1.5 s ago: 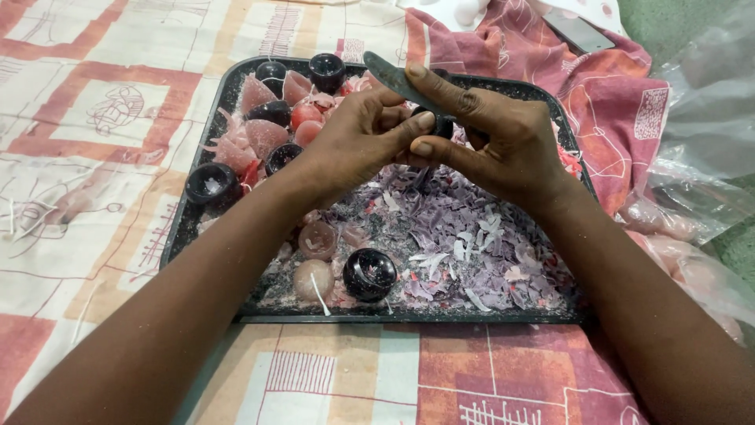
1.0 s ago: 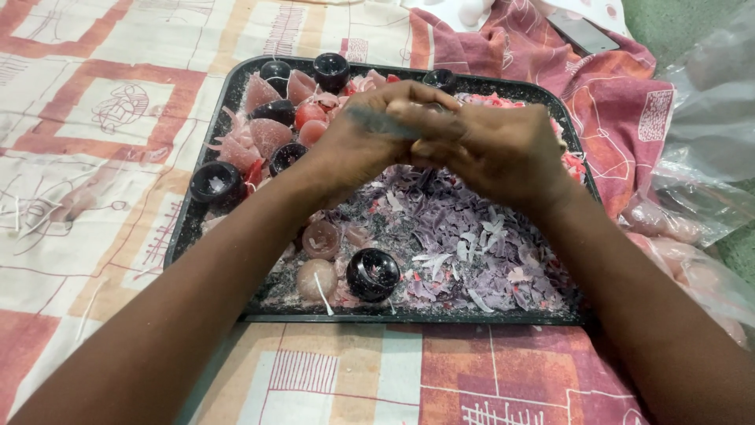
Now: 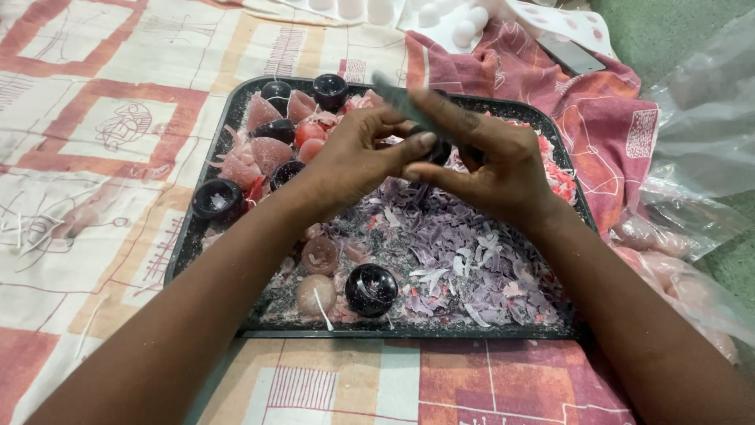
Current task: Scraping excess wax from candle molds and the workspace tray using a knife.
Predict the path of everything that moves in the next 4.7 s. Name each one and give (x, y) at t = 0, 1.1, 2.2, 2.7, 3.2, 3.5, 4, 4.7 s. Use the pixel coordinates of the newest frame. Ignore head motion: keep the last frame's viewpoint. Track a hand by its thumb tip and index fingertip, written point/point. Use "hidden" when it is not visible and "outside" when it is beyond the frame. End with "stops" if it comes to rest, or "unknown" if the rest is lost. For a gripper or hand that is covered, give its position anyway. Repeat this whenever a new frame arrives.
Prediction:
knife with dark blade: (422, 117) (442, 107) (439, 109) (419, 129) (448, 102) (448, 107) (442, 115) (419, 129)
black round wax candle cup: (432, 146) (439, 140) (439, 141) (438, 127) (438, 134) (438, 139) (440, 143) (439, 123)
left hand: (427, 144)/(430, 146) (419, 133)/(428, 112) (421, 132)/(433, 120) (415, 125)/(431, 111) (417, 127)/(433, 100) (417, 126)/(435, 110) (420, 139)/(438, 127) (414, 133)/(439, 101)
right hand: (411, 180)/(424, 90) (422, 176)/(441, 77) (425, 174)/(445, 82) (423, 162)/(425, 101) (426, 173)/(452, 75) (426, 172)/(450, 76) (429, 179)/(440, 87) (425, 159)/(421, 109)

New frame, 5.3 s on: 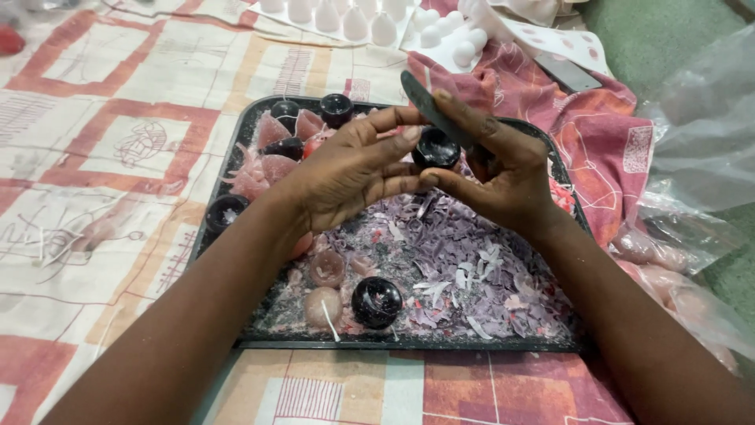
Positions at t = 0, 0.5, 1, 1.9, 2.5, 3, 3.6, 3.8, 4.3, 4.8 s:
knife with dark blade: (448, 125) (447, 121) (444, 126) (423, 131) (434, 129) (452, 123) (449, 129) (448, 131) (453, 123) (448, 131)
black round wax candle cup: (436, 149) (440, 149) (441, 155) (436, 153) (434, 145) (432, 147) (438, 159) (442, 160) (440, 160) (448, 167)
left hand: (416, 132)/(436, 124) (419, 150)/(436, 122) (423, 157)/(438, 127) (417, 147)/(437, 129) (419, 149)/(428, 112) (413, 146)/(431, 119) (423, 171)/(431, 129) (431, 175)/(439, 139) (424, 175)/(443, 131) (429, 177)/(439, 137)
right hand: (428, 177)/(448, 91) (431, 185)/(449, 100) (424, 194)/(444, 99) (419, 178)/(422, 115) (426, 176)/(439, 106) (433, 176)/(452, 89) (430, 197)/(444, 101) (435, 197)/(442, 106) (429, 198)/(446, 102) (432, 204)/(442, 104)

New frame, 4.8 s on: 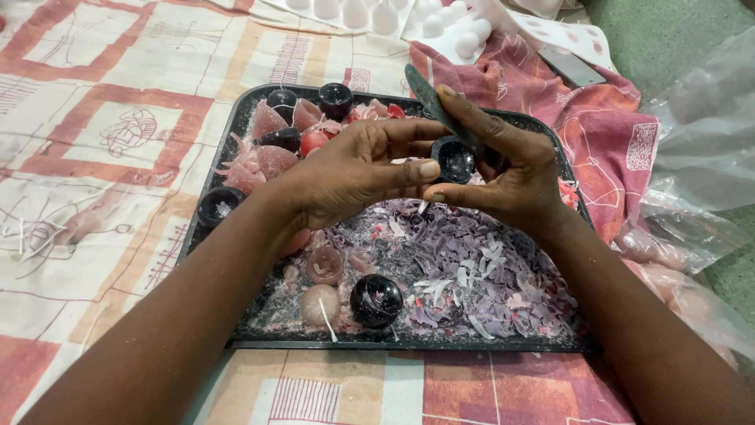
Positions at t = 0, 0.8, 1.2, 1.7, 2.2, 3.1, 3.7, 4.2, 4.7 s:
knife with dark blade: (454, 124) (442, 132) (439, 142) (459, 114) (465, 114) (454, 122) (448, 128) (433, 148) (466, 115)
black round wax candle cup: (453, 161) (448, 149) (446, 127) (442, 144) (441, 141) (443, 151) (444, 149) (443, 133) (444, 144)
left hand: (433, 172)/(444, 129) (431, 161)/(445, 143) (427, 153)/(449, 110) (422, 137)/(442, 114) (421, 140)/(443, 110) (424, 140)/(432, 120) (428, 143)/(447, 134) (420, 147)/(447, 111) (422, 129)/(448, 116)
right hand: (435, 199)/(449, 95) (435, 182)/(441, 104) (434, 170)/(435, 118) (435, 181)/(462, 85) (437, 179)/(468, 82) (433, 186)/(453, 91) (441, 182)/(451, 101) (432, 170)/(430, 127) (438, 175)/(467, 85)

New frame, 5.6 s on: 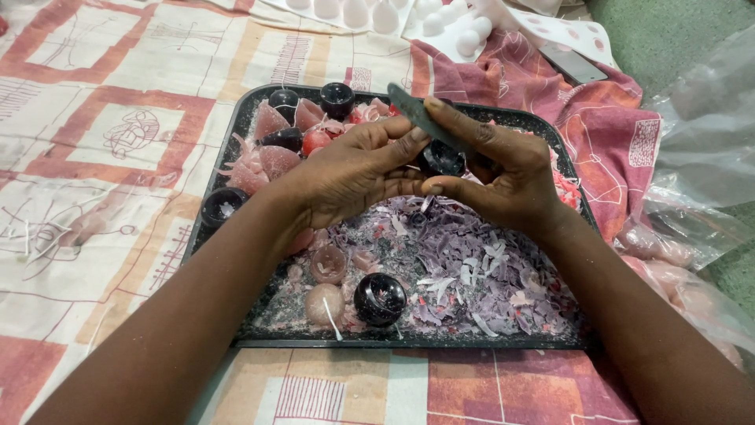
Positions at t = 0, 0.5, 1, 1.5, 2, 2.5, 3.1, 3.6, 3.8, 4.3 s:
knife with dark blade: (439, 131) (460, 118) (457, 117) (444, 126) (466, 110) (457, 121) (457, 120) (447, 131) (436, 136) (474, 109)
black round wax candle cup: (441, 158) (444, 145) (447, 148) (443, 148) (445, 137) (442, 154) (451, 152) (447, 153) (445, 150) (445, 144)
left hand: (421, 131)/(444, 143) (422, 135)/(441, 118) (428, 144)/(448, 124) (421, 140)/(441, 134) (426, 136)/(444, 111) (424, 141)/(445, 127) (431, 155)/(451, 127) (426, 151)/(444, 140) (428, 150)/(440, 142) (433, 161)/(446, 113)
right hand: (428, 195)/(436, 105) (436, 178)/(459, 92) (440, 181)/(456, 91) (435, 178)/(446, 99) (432, 180)/(474, 76) (436, 184)/(455, 93) (445, 186)/(457, 92) (437, 184)/(449, 105) (433, 179)/(441, 109) (443, 189)/(481, 77)

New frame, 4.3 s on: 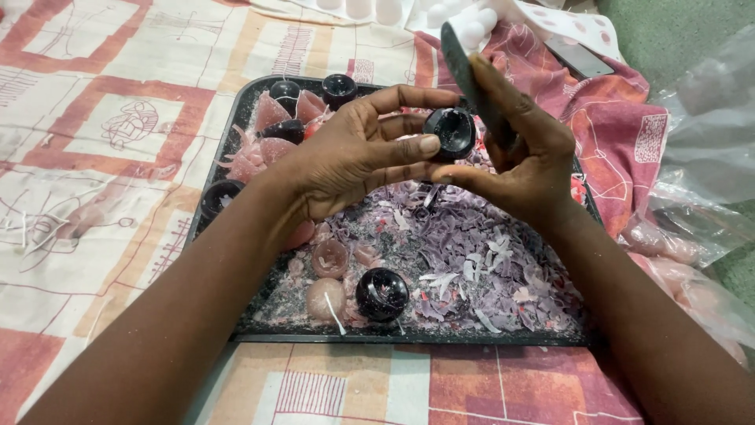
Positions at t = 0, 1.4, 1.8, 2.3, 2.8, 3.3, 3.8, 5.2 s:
knife with dark blade: (480, 97) (458, 110) (483, 102) (471, 106) (461, 105) (451, 113) (435, 126) (451, 108)
left hand: (437, 151)/(451, 102) (434, 143)/(443, 105) (440, 147)/(457, 98) (437, 145)/(452, 108) (438, 151)/(453, 111) (434, 149)/(450, 121) (432, 141)/(451, 105) (433, 143)/(451, 111)
right hand: (446, 180)/(487, 64) (448, 172)/(463, 85) (446, 172)/(478, 73) (449, 172)/(472, 69) (447, 175)/(463, 79) (441, 172)/(455, 92) (437, 159)/(441, 104) (445, 169)/(465, 80)

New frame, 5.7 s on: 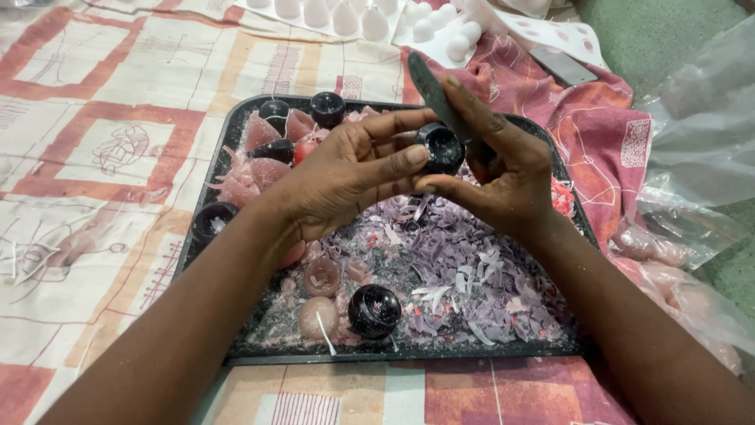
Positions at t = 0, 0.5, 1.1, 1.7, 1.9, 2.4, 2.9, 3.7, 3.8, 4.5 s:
knife with dark blade: (452, 117) (475, 119) (452, 117) (441, 143) (440, 145) (434, 141) (432, 141) (423, 144) (421, 144) (430, 143)
black round wax candle cup: (439, 150) (399, 131) (409, 139) (427, 166) (427, 168) (428, 161) (427, 158) (426, 151) (426, 150) (424, 163)
left hand: (420, 155)/(437, 120) (404, 143)/(402, 105) (402, 150)/(410, 114) (413, 145)/(426, 157) (410, 146)/(423, 166) (411, 143)/(428, 150) (414, 145)/(436, 132) (414, 146)/(434, 127) (415, 146)/(434, 127) (402, 141)/(416, 136)
right hand: (425, 187)/(456, 85) (467, 151)/(478, 82) (480, 134)/(472, 109) (423, 200)/(479, 170) (421, 200)/(479, 169) (423, 192)/(479, 176) (424, 188)/(474, 177) (423, 183)/(475, 173) (424, 183)/(475, 175) (419, 187)/(472, 175)

